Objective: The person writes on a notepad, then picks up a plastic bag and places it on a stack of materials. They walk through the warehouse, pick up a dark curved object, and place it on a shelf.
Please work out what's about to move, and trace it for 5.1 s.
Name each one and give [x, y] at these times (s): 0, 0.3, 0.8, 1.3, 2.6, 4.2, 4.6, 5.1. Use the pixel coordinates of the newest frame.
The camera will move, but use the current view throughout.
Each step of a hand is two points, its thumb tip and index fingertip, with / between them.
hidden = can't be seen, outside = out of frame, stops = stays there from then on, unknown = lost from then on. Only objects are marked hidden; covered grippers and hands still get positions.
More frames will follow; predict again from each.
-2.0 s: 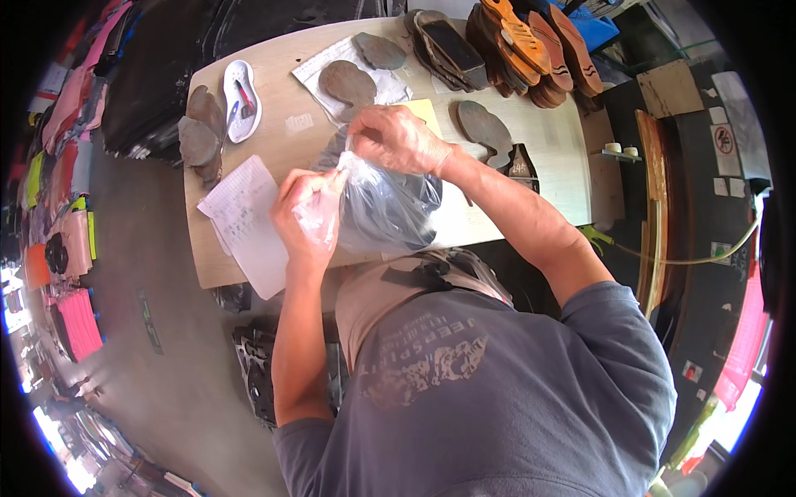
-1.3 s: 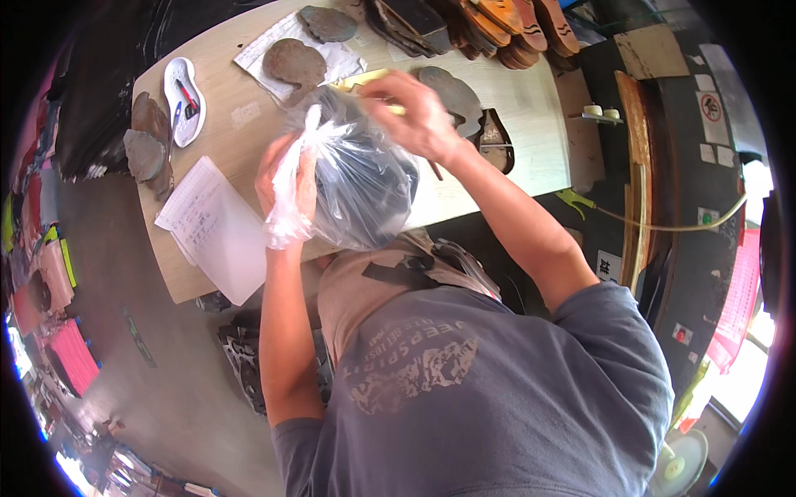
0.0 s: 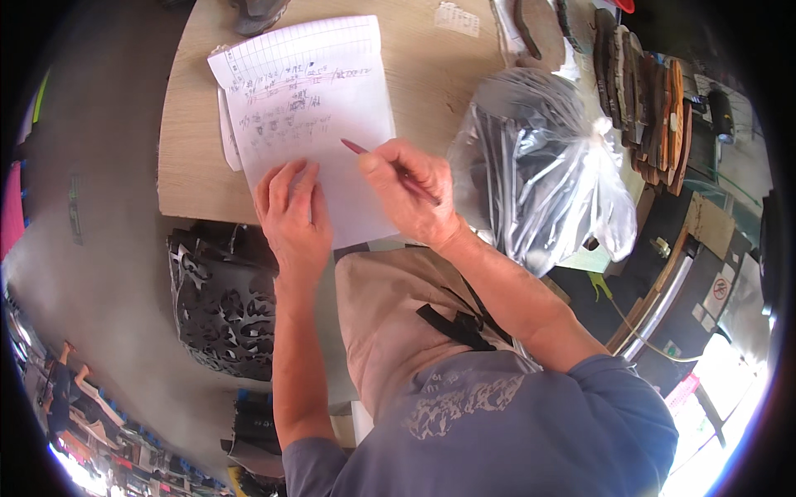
dark red pen: [391, 171] [387, 148] [384, 161] [392, 161] [377, 150] [410, 136] [387, 229] [374, 246]
left hand: [313, 188]/[316, 165] [315, 192]/[319, 167] [329, 200]/[322, 179] [340, 206]/[336, 181] [309, 189]/[312, 171] [288, 187]/[288, 169] [328, 204]/[371, 196] [330, 220]/[350, 210]
right hand: [366, 166]/[364, 153] [357, 131]/[358, 139] [344, 157]/[346, 183] [343, 188]/[336, 184] [350, 145]/[355, 151] [379, 141]/[379, 137] [358, 217]/[352, 184] [401, 271]/[402, 247]

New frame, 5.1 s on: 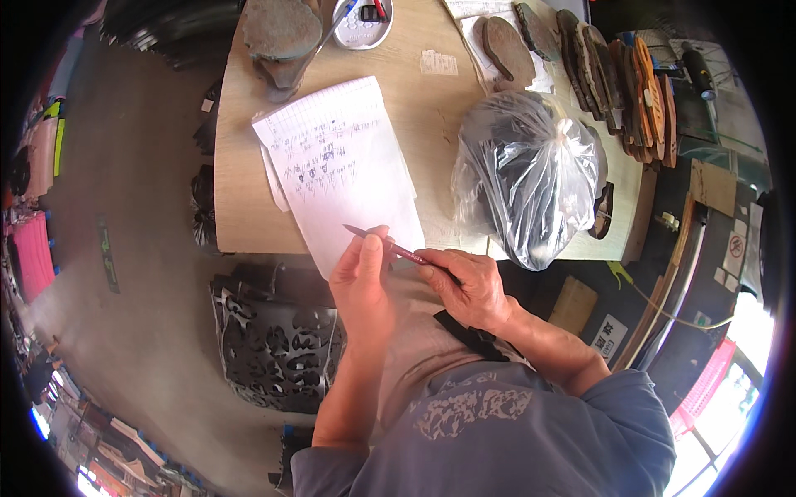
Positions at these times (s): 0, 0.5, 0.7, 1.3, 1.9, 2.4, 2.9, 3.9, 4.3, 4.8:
clear plastic bag of dark pieces: [527, 176] [527, 176] [527, 176] [527, 176] [527, 176] [527, 176] [527, 176] [526, 187] [546, 209] [559, 191]
dark red pen: [400, 251] [407, 248] [406, 244] [406, 236] [424, 93] [407, 54] [393, 52] stops
left hand: [366, 239]/[380, 231] [377, 235]/[395, 230] [377, 232]/[395, 226] [378, 227]/[399, 221] [336, 214]/[344, 200] [321, 238]/[322, 220] [397, 222]/[397, 208] [475, 249]/[466, 237] [483, 246]/[468, 233] [472, 260]/[471, 248]
right hand: [424, 274]/[423, 254] [429, 262]/[424, 269] [423, 268]/[428, 250] [425, 245]/[417, 266] [430, 119]/[418, 128] [399, 78]/[415, 69] [574, 194]/[599, 157] [570, 148]/[565, 117] [605, 213]/[608, 189] [569, 280]/[582, 270]

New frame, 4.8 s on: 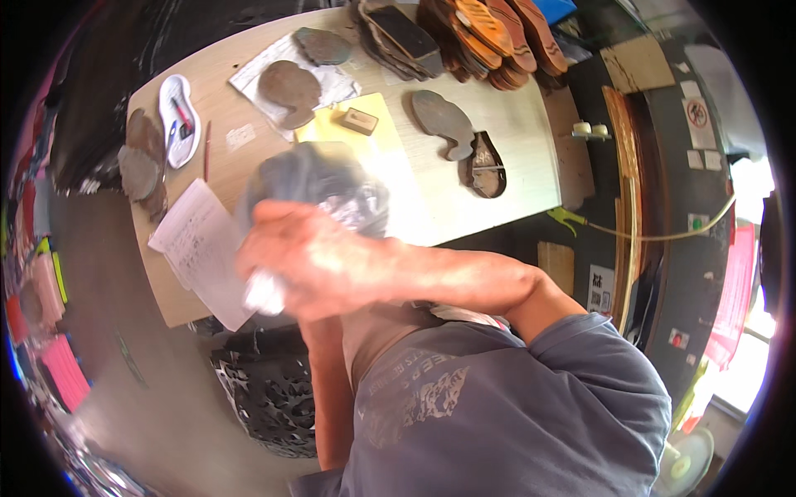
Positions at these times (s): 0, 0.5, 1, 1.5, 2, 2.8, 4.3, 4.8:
clear plastic bag of dark pieces: [317, 193] [254, 222] [252, 233] stops
small white label sticker: hidden [371, 178] [371, 178] [371, 178] [371, 178] [370, 182] [270, 235] [271, 215]
left hand: [335, 279]/[324, 270] [285, 301]/[282, 287] [374, 256]/[369, 241] [363, 205]/[356, 185] [363, 205]/[356, 185] [362, 204]/[355, 184] [366, 226]/[360, 203] [296, 253]/[266, 232]
right hand: [284, 282]/[257, 272] [198, 265]/[188, 253] [369, 168]/[363, 160] [375, 176]/[364, 165] [377, 176]/[366, 164] [370, 174]/[364, 165] [269, 205]/[269, 202] [260, 195]/[261, 186]

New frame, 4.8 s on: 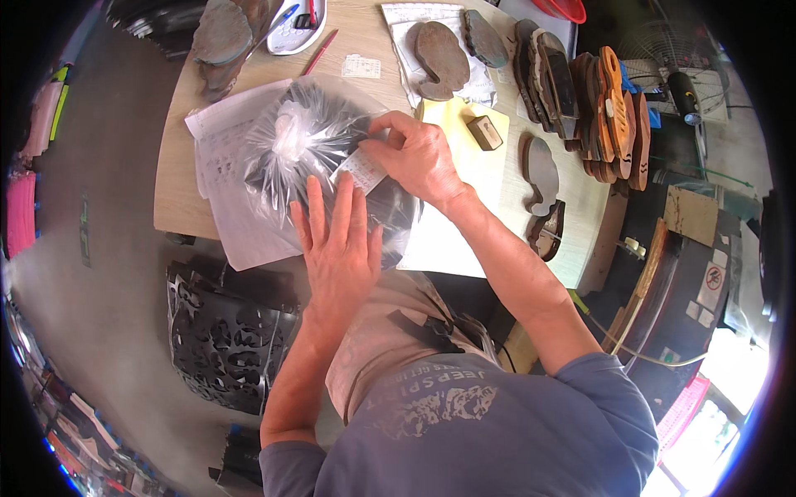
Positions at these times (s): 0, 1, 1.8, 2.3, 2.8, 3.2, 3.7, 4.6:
clear plastic bag of dark pieces: [326, 162] [326, 162] [326, 178] [323, 184] [345, 166] [320, 200] [97, 309] [54, 223]
left hand: [378, 229]/[359, 189] [369, 259]/[354, 228] [299, 286]/[290, 275] [260, 289]/[254, 276] [239, 283]/[236, 273] [206, 298]/[206, 288] [194, 298]/[195, 288] [106, 249]/[110, 246]
right hand: [370, 144]/[373, 136] [358, 154]/[366, 126] [300, 144]/[326, 114] [329, 144]/[340, 109] [367, 124]/[384, 101] [366, 155]/[386, 118] [122, 265]/[109, 214] [74, 208]/[74, 196]

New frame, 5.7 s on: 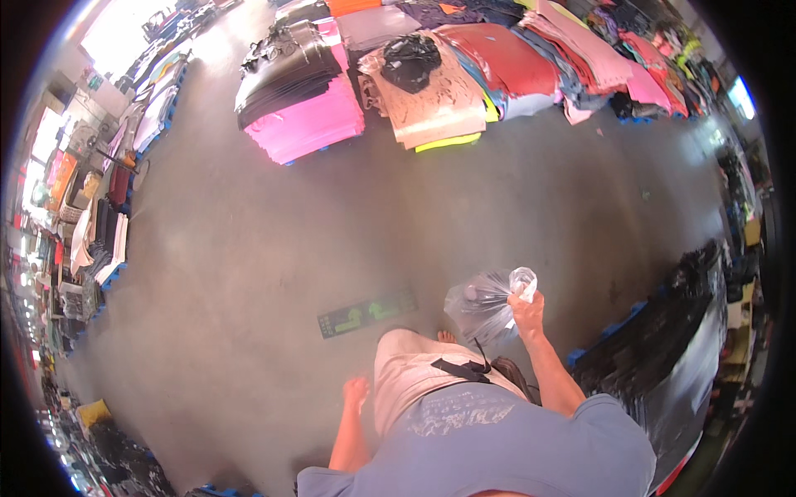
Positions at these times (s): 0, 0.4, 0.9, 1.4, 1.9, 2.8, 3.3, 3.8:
clear plastic bag of dark pieces: [485, 306] [381, 148] [288, 31] [270, 26] [278, 44] [269, 56] hidden hidden
left hand: [365, 379]/[367, 382] [346, 311]/[345, 315] [293, 216]/[298, 219] [292, 179]/[298, 184] [296, 178]/[302, 184] [313, 205]/[316, 207] [383, 237]/[386, 236] [356, 285]/[360, 283]
right hand: [510, 294]/[511, 291] [427, 152]/[429, 152] [306, 28]/[308, 28] [276, 32]/[278, 33] [279, 49]/[284, 51] [272, 140]/[272, 141] [258, 217]/[260, 218] [241, 317]/[244, 315]

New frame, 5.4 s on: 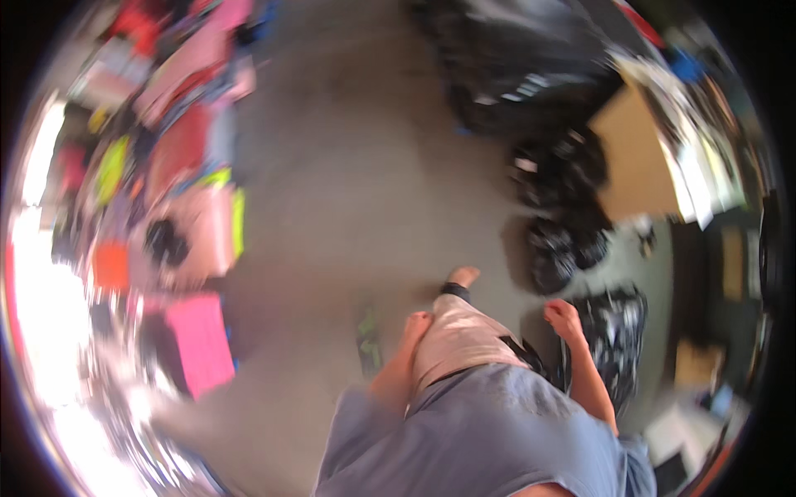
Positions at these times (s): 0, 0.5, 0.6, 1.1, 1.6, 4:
left hand: [427, 315]/[426, 317] [466, 250]/[464, 253] [475, 254]/[472, 257] [548, 270]/[540, 268] [593, 252]/[586, 250] unknown
right hand: [549, 310]/[547, 310] [547, 376]/[544, 375] [542, 377]/[539, 375] [576, 374]/[572, 372] [574, 385]/[570, 385] [751, 337]/[752, 340]

